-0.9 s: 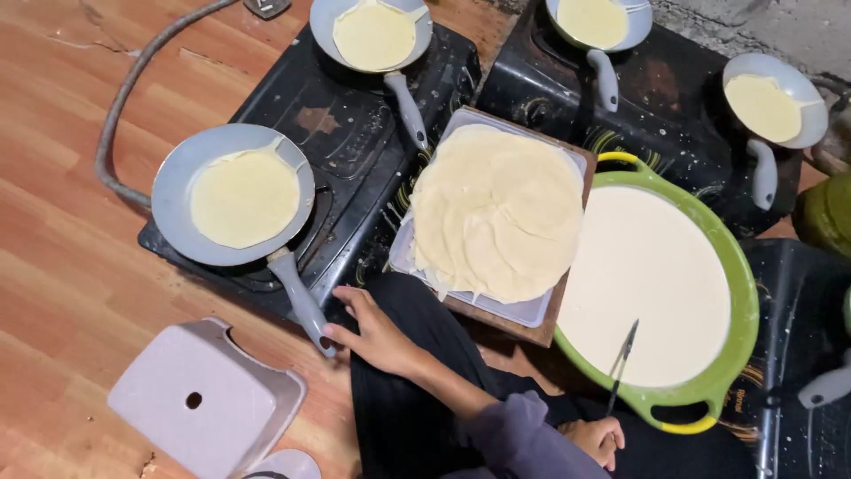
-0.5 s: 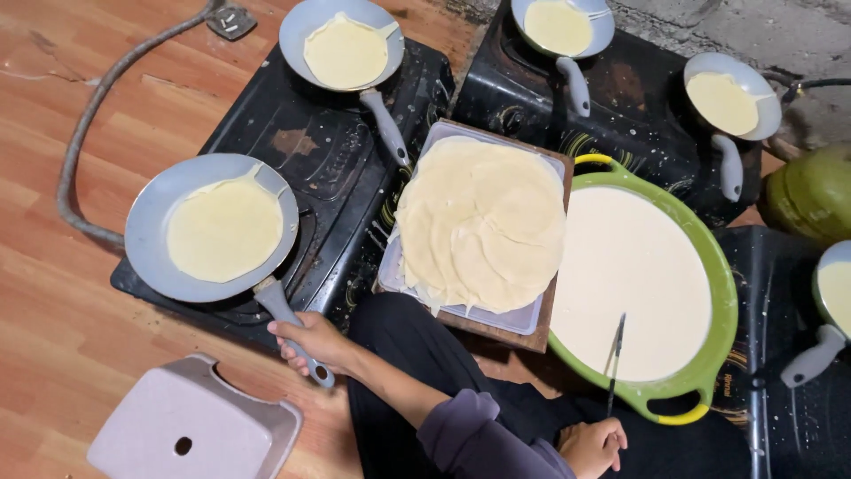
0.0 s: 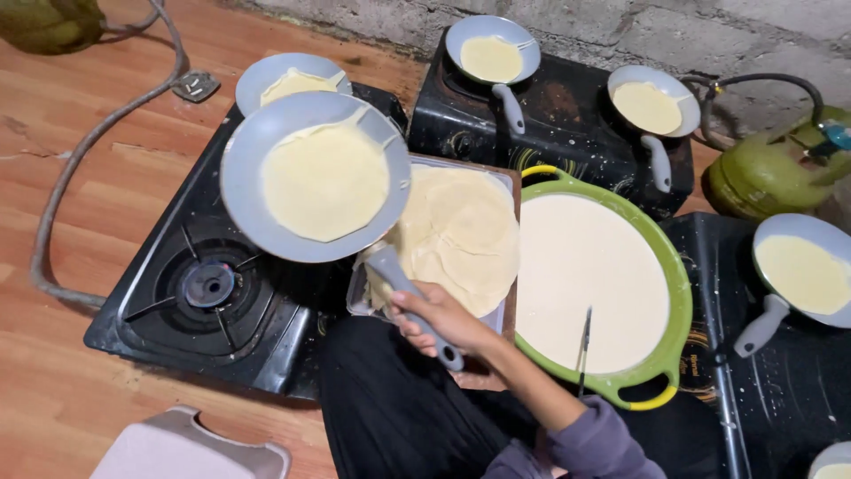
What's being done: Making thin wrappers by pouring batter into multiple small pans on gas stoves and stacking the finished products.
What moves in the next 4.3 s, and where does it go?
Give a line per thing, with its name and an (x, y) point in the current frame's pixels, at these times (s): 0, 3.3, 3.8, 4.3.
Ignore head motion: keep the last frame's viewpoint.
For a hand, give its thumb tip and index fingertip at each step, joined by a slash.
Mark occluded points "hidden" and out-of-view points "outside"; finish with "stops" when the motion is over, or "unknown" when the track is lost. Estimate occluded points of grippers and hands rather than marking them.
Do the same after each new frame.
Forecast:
large grey frying pan: (315, 177) (186, 296) stops
small grey frying pan: (293, 80) (262, 101) (281, 104) (436, 214)
metal ladle with black handle: (585, 349) hidden hidden (580, 380)
right hand: (392, 296)/(396, 311) (329, 140)/(333, 157) (374, 183)/(376, 192) (527, 304)/(528, 313)

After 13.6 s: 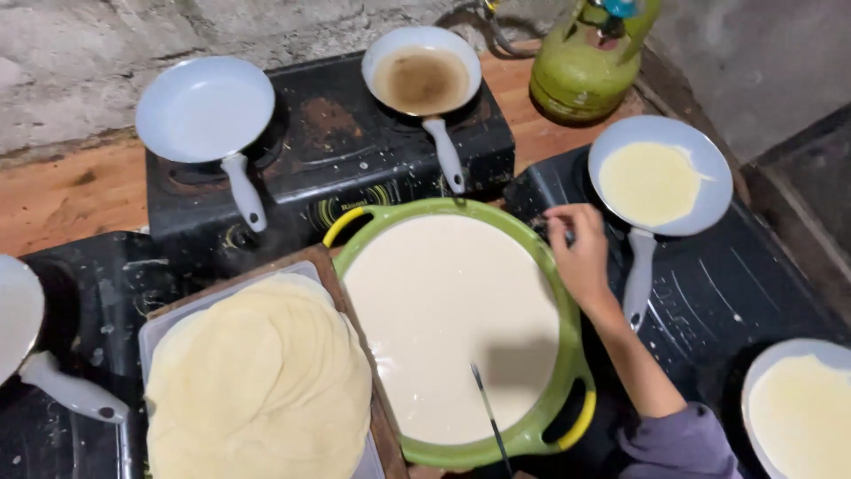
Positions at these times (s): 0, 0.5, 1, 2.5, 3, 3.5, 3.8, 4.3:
small blue-grey frying pan: (660, 176) (670, 187) (680, 193) (659, 182) (659, 182) (671, 189) (639, 197) (243, 382)
metal ladle with black handle: hidden (498, 444) (501, 451) hidden hidden (490, 438) (494, 452) outside
right hand: (555, 221)/(550, 216) (638, 276)/(626, 283) (653, 284)/(644, 293) (451, 170)/(458, 167) (498, 208)/(509, 197) (651, 280)/(637, 286) (626, 317)/(624, 331) (383, 465)/outside

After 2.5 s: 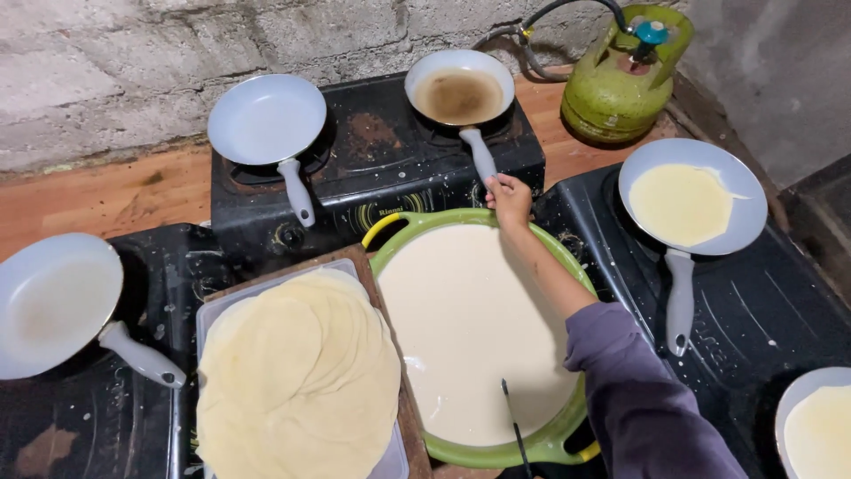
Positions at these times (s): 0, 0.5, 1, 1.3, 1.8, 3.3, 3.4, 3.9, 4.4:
small blue-grey frying pan: (693, 197) (693, 197) (704, 204) (668, 204) (314, 325) (744, 203) (739, 208) (708, 198) (703, 203)
metal ladle with black handle: hidden hidden (509, 429) (513, 429) (518, 468) (509, 446) (505, 441) (507, 439) (516, 458)
right hand: (490, 179)/(497, 177) (534, 215)/(544, 206) (684, 291)/(670, 297) (657, 321)/(655, 335) (421, 431)/(423, 452) (689, 284)/(693, 297) (690, 288)/(695, 300) (675, 291)/(659, 299) outside

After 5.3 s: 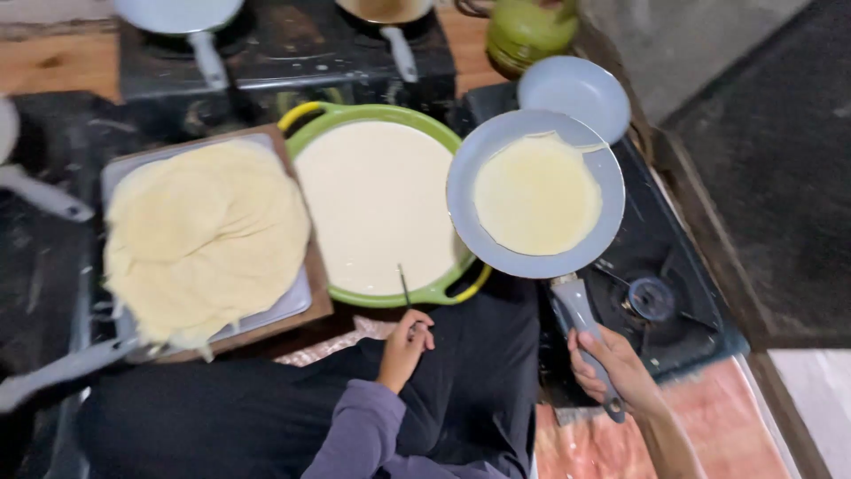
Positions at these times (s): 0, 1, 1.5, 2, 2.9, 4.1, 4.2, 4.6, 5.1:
large grey frying pan: (53, 373) (53, 373) (53, 373) (53, 373) (53, 373) outside outside outside (320, 180)
large grey frying pan: (535, 194) (159, 178) (346, 44) (692, 272) (663, 297) stops
metal ladle with black handle: (406, 293) (396, 294) (395, 295) (399, 299) (393, 299) (405, 253) (407, 252) (435, 238) (484, 261)
left hand: (424, 325)/(430, 326) (399, 334)/(407, 332) (400, 332)/(409, 329) (401, 342)/(386, 322) (79, 421)/(70, 412) (29, 360)/(48, 373) (33, 362)/(45, 379) (139, 339)/(137, 352) (323, 331)/(322, 336)
right hand: (581, 335)/(574, 350) (297, 247)/(297, 237) (386, 222)/(387, 223) (607, 332)/(603, 350) (612, 358)/(609, 376) (402, 250)/(402, 259) (402, 259)/(404, 267) (449, 279)/(451, 291) (514, 266)/(503, 282)

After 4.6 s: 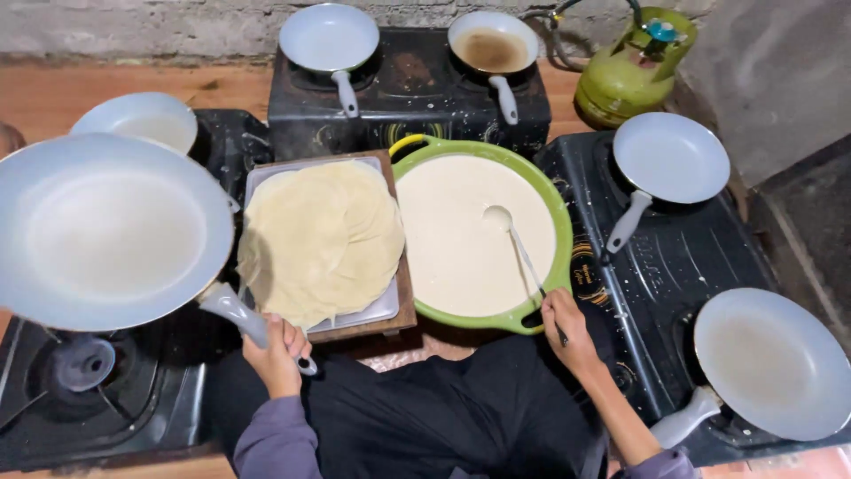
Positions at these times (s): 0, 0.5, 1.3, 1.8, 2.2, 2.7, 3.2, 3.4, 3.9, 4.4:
large grey frying pan: (106, 232) (417, 200) (485, 235) (485, 234) (482, 211) (469, 190) (453, 203) (453, 208) (450, 231) (476, 241)
metal ladle with black handle: (527, 266) (571, 295) (585, 242) (565, 251) (554, 242) (530, 269) (532, 295) (531, 297) (545, 282) (567, 269)
left hand: (279, 314)/(277, 325) (420, 335)/(417, 340) (493, 352)/(488, 353) (502, 356)/(495, 364) (504, 363)/(495, 367) (490, 356)/(483, 360) (461, 342)/(457, 348) (453, 335)/(445, 344) (440, 336)/(439, 324) (456, 356)/(448, 360)
right hand: (546, 304)/(546, 316) (609, 302)/(597, 315) (658, 266)/(647, 283) (611, 315)/(603, 319) (620, 356)/(614, 360) (628, 394)/(620, 405) (627, 399)/(616, 414) (629, 394)/(622, 411) (618, 372)/(614, 387) (649, 359)/(653, 364)

